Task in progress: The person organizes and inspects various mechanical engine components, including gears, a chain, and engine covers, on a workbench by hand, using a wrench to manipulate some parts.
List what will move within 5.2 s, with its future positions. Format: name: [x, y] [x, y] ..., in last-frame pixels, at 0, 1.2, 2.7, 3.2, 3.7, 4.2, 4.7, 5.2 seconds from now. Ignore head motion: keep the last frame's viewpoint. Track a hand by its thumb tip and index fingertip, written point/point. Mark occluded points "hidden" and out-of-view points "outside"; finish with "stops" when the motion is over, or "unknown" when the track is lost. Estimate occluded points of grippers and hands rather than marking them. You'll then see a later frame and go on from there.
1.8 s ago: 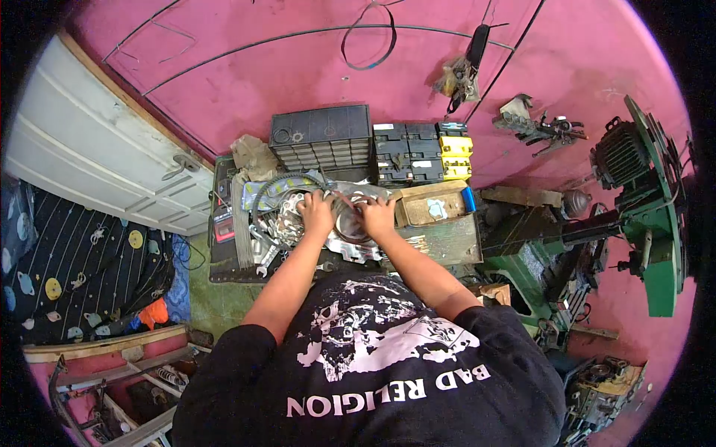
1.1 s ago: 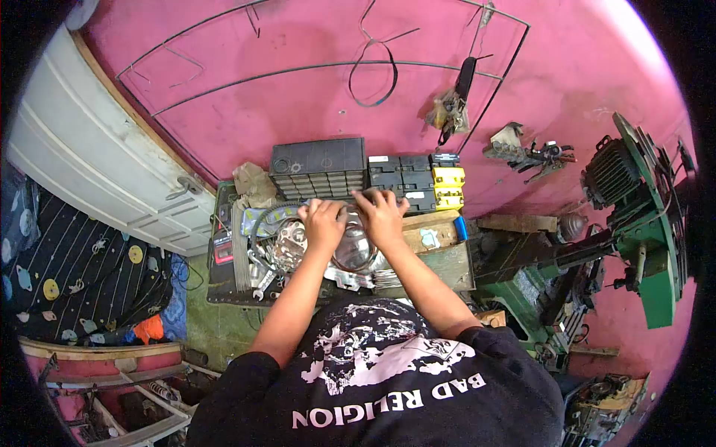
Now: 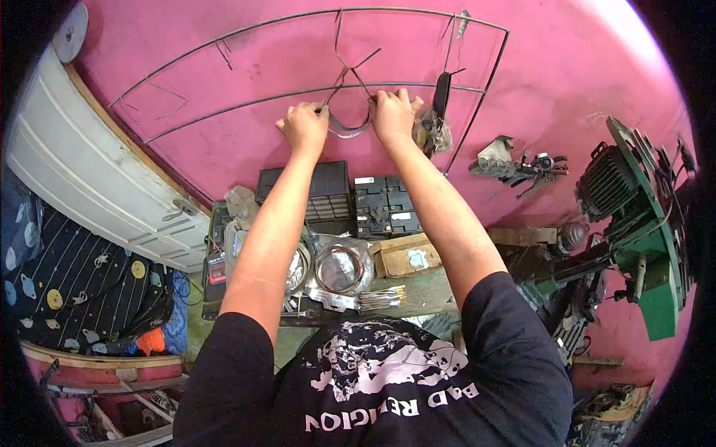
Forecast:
thin metal ring: [349, 105] [363, 98] hidden hidden hidden hidden hidden hidden
thin copper-colored metal ring: [339, 269] [329, 267] [351, 103] stops
metal ring with blue tape: hidden hidden [337, 270] [337, 270] [334, 272] [329, 275] [326, 269] [328, 257]
left hand: [325, 107]/[321, 104] [312, 249]/[311, 245] [327, 108]/[322, 104] [342, 234]/[335, 217] [324, 265]/[322, 262] [321, 259]/[318, 254] [319, 258]/[317, 252] [327, 238]/[326, 234]
right hand: [377, 101]/[378, 103] [365, 247]/[367, 242] [386, 103]/[384, 97] [353, 239]/[357, 227] [353, 268]/[357, 267] [348, 260]/[351, 257] [341, 260]/[339, 254] [340, 242]/[338, 231]

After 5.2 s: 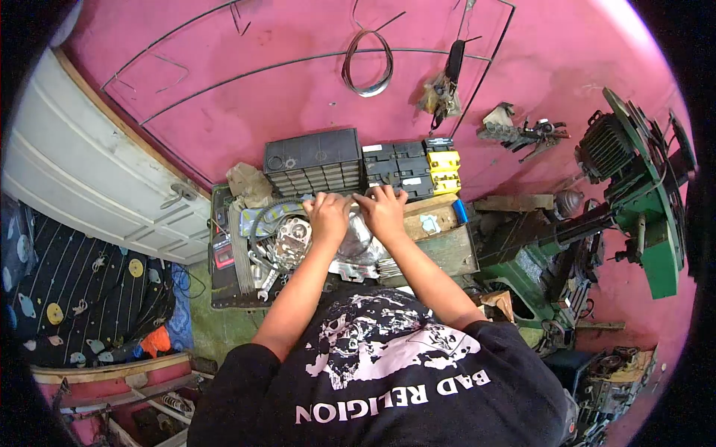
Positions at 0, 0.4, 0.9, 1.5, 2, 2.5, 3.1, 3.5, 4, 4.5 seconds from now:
metal ring with blue tape: [354, 221] [377, 125] [372, 59] [366, 65] [366, 65] [366, 65] [366, 65] hidden hidden hidden
metal ring with blue tape: hidden [358, 232] [358, 232] [358, 232] [355, 238] [355, 219] [379, 25] [361, 73] [359, 69] hidden
left hand: [348, 204]/[346, 200] [326, 125]/[323, 122] [341, 47]/[334, 45] [358, 143]/[349, 130] [344, 236]/[335, 235] [340, 209]/[335, 207] [346, 24]/[338, 22] [342, 86]/[335, 86] [360, 221]/[355, 210] [373, 280]/[371, 261]
right hand: [360, 207]/[359, 196] [428, 115]/[431, 106] [405, 38]/[406, 37] [383, 133]/[391, 122] [364, 238]/[370, 233] [371, 199]/[369, 193] [425, 10]/[429, 11] [391, 76]/[398, 76] [374, 216]/[377, 209] [396, 275]/[391, 256]

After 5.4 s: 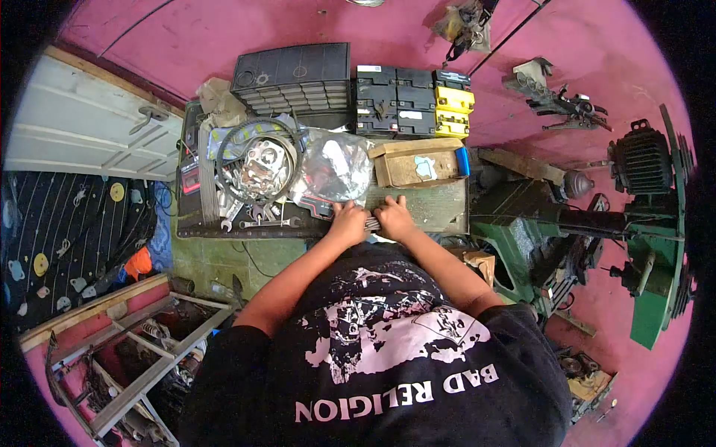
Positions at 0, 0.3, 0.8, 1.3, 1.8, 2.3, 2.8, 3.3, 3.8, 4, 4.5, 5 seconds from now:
bundle of metal spokes: [374, 221] [377, 215] [396, 213] [385, 212] [385, 212] [383, 214] [390, 211] [390, 211] [390, 211] [390, 211] [390, 211] [379, 211]
black toothed drive belt: [257, 161] [257, 161] [257, 161] [257, 161] [257, 161] [257, 161] [257, 161] [263, 148] [428, 68] [512, 6] [482, 19] [480, 12]
left hand: [365, 231]/[365, 219] [373, 227]/[372, 210] [387, 220]/[386, 210] [370, 224]/[362, 201] [337, 223]/[330, 210] [278, 209]/[275, 198] [236, 185]/[231, 186] [234, 200]/[225, 186] [352, 114]/[349, 100] [441, 27]/[437, 14] [428, 69]/[420, 45] [308, 216]/[302, 206]
right hand: [379, 225]/[382, 217] [376, 229]/[377, 210] [381, 223]/[384, 209] [394, 212]/[394, 208] [388, 214]/[388, 205] [349, 217]/[349, 194] [291, 177]/[303, 175] [300, 183]/[315, 170] [461, 142]/[481, 131] [547, 85]/[556, 80] [510, 92]/[519, 81] [378, 204]/[374, 192]

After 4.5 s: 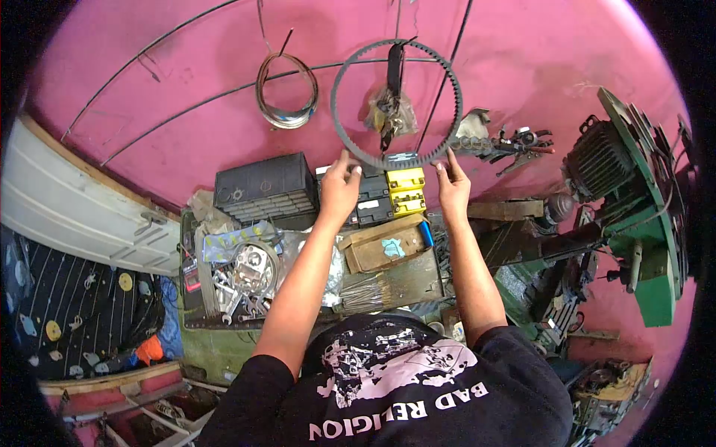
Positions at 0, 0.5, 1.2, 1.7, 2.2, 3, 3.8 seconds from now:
clear plastic parts bag with red-black header: [324, 268] [324, 268] [324, 268] [307, 266] [309, 265] [320, 298] [358, 229]
left hand: [358, 170]/[348, 149] [293, 307]/[288, 300] [254, 311]/[250, 299] [280, 303]/[278, 290] [283, 302]/[284, 283] [284, 303]/[281, 284] [318, 214]/[314, 205]
right hand: [439, 163]/[447, 148] [350, 290]/[346, 280] [308, 299]/[297, 271] [312, 289]/[325, 258] [321, 296]/[313, 278] [339, 301]/[324, 288] [386, 207]/[394, 194]

